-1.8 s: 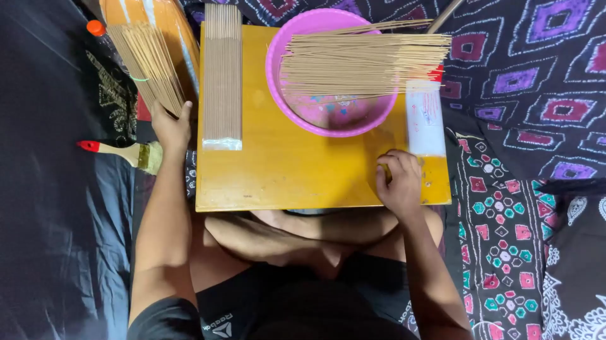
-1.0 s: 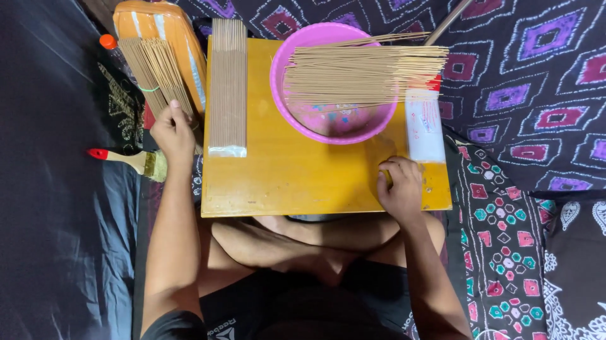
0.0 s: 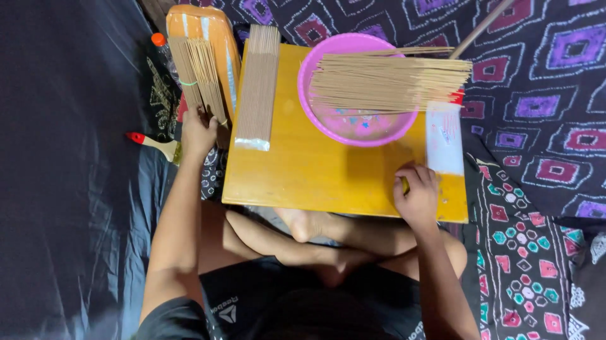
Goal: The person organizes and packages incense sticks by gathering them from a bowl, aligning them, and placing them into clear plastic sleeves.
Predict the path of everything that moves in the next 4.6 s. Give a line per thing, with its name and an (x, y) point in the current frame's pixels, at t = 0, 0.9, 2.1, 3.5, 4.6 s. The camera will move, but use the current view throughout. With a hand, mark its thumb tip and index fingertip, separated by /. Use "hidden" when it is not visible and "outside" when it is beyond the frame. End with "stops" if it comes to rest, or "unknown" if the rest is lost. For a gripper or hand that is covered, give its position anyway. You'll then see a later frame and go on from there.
incense bundle with yellow band: (210, 89) (209, 83) (207, 117) (204, 80) (203, 71)
left hand: (215, 119)/(200, 106) (227, 106)/(204, 98) (237, 115)/(213, 92) (222, 89)/(187, 68) (220, 75)/(164, 49)
right hand: (397, 178)/(396, 177) (397, 175)/(396, 173) (300, 179)/(296, 135) (321, 186)/(315, 172) (319, 184)/(315, 171)

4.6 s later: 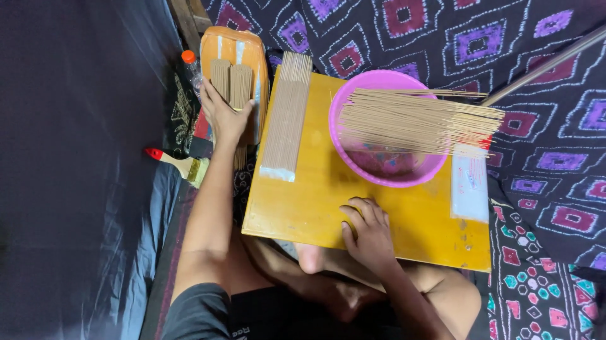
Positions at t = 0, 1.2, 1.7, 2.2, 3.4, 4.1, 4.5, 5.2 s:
incense bundle with yellow band: (241, 102) (280, 158) stops
pink plastic bowl: (389, 129) (385, 155) (381, 201) (390, 213) stops
bunch of loose incense sticks: (418, 123) (418, 123) (396, 169) (405, 169) (394, 175) (397, 168) (394, 164) (426, 140)
left hand: (252, 102)/(203, 76) (361, 206)/(363, 196) (381, 234)/(390, 213) (383, 206)/(402, 182) (377, 218)/(389, 199) (388, 187)/(397, 176) (381, 195)/(397, 157) (398, 188)/(397, 163)
right hand: (343, 223)/(340, 209) (399, 222)/(398, 202) (409, 266)/(408, 247) (434, 270)/(437, 252) (427, 234)/(423, 230) (426, 239)/(423, 230) (428, 235)/(423, 228) (440, 236)/(436, 228)

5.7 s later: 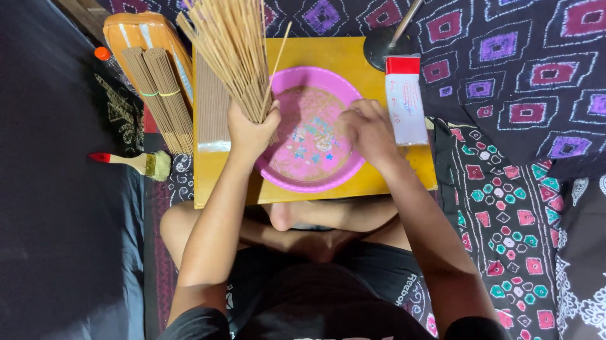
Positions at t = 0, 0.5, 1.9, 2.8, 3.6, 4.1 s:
bunch of loose incense sticks: (239, 62) (209, 82) (316, 63) (329, 76) (343, 69) (331, 87)
left hand: (277, 109)/(260, 91) (262, 120)/(244, 103) (315, 115)/(296, 86) (329, 124)/(311, 95) (325, 127)/(308, 98) (339, 136)/(322, 93)
right hand: (348, 125)/(343, 122) (314, 111)/(318, 110) (278, 131)/(282, 59) (295, 114)/(300, 86) (304, 105)/(325, 52) (301, 127)/(302, 89)

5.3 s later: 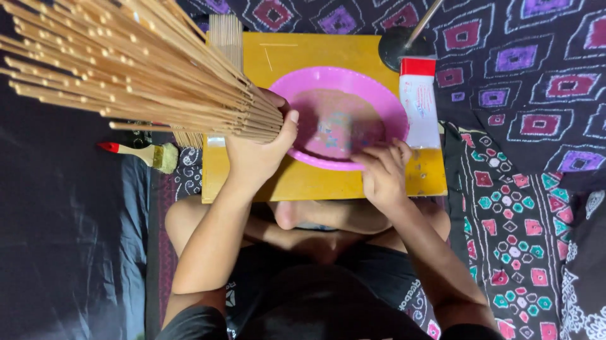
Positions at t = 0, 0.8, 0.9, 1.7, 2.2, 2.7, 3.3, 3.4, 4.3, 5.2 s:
pink plastic bowl: (336, 118) (332, 107) (332, 106) (343, 73) (336, 85) (333, 84) (341, 75) (339, 73) (341, 71) (343, 78)
bunch of loose incense sticks: (175, 83) (217, 78) (216, 77) (204, 80) (204, 82) (181, 78) (239, 131) (241, 128) (243, 127) (241, 124)
left hand: (293, 113)/(281, 106) (289, 121)/(279, 112) (287, 121)/(277, 112) (278, 125)/(267, 116) (272, 126)/(261, 118) (262, 126)/(251, 119) (273, 147)/(265, 143) stops
right hand: (360, 162)/(350, 158) (379, 129)/(397, 110) (384, 122)/(394, 108) (404, 93)/(411, 72) (398, 96)/(399, 80) (396, 96)/(396, 78) (406, 90)/(409, 70) (404, 89)/(407, 68) (404, 84)/(406, 66) (407, 95)/(407, 81)

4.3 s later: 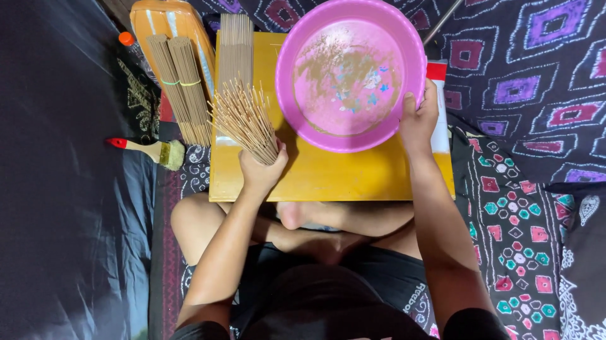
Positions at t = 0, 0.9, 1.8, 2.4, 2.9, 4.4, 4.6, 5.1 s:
pink plastic bowl: (351, 76) (353, 83) (351, 88) (359, 81) (352, 86) (333, 87) stops
bunch of loose incense sticks: (251, 128) (249, 125) (252, 126) (253, 126) (250, 126) (248, 119) (249, 119) (252, 116)
right hand: (414, 91)/(417, 73) (416, 102)/(418, 87) (414, 106)/(415, 93) (415, 110)/(419, 101) (410, 114)/(412, 107) (387, 122)/(397, 98) (368, 138)/(359, 126) (340, 144)/(336, 138)

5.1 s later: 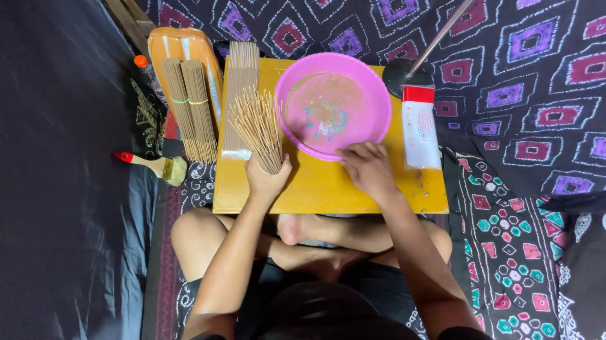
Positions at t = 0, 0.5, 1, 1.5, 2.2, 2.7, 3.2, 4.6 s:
pink plastic bowl: (333, 107) (331, 93) stops
bunch of loose incense sticks: (261, 134) (261, 135) (345, 138) (374, 140) (377, 134) (375, 135) (400, 132) (405, 150)
left hand: (286, 157)/(273, 152) (286, 158)/(272, 152) (340, 170)/(329, 145) (360, 185)/(354, 162) (357, 182)/(350, 171) (357, 184)/(351, 165) (368, 205)/(357, 174) (360, 214)/(357, 197)
right hand: (342, 161)/(338, 155) (342, 142)/(337, 125) (313, 185)/(342, 130) (339, 172)/(349, 139) (340, 170)/(354, 137) (338, 169)/(350, 150) (366, 157)/(370, 140) (379, 159)/(381, 147)

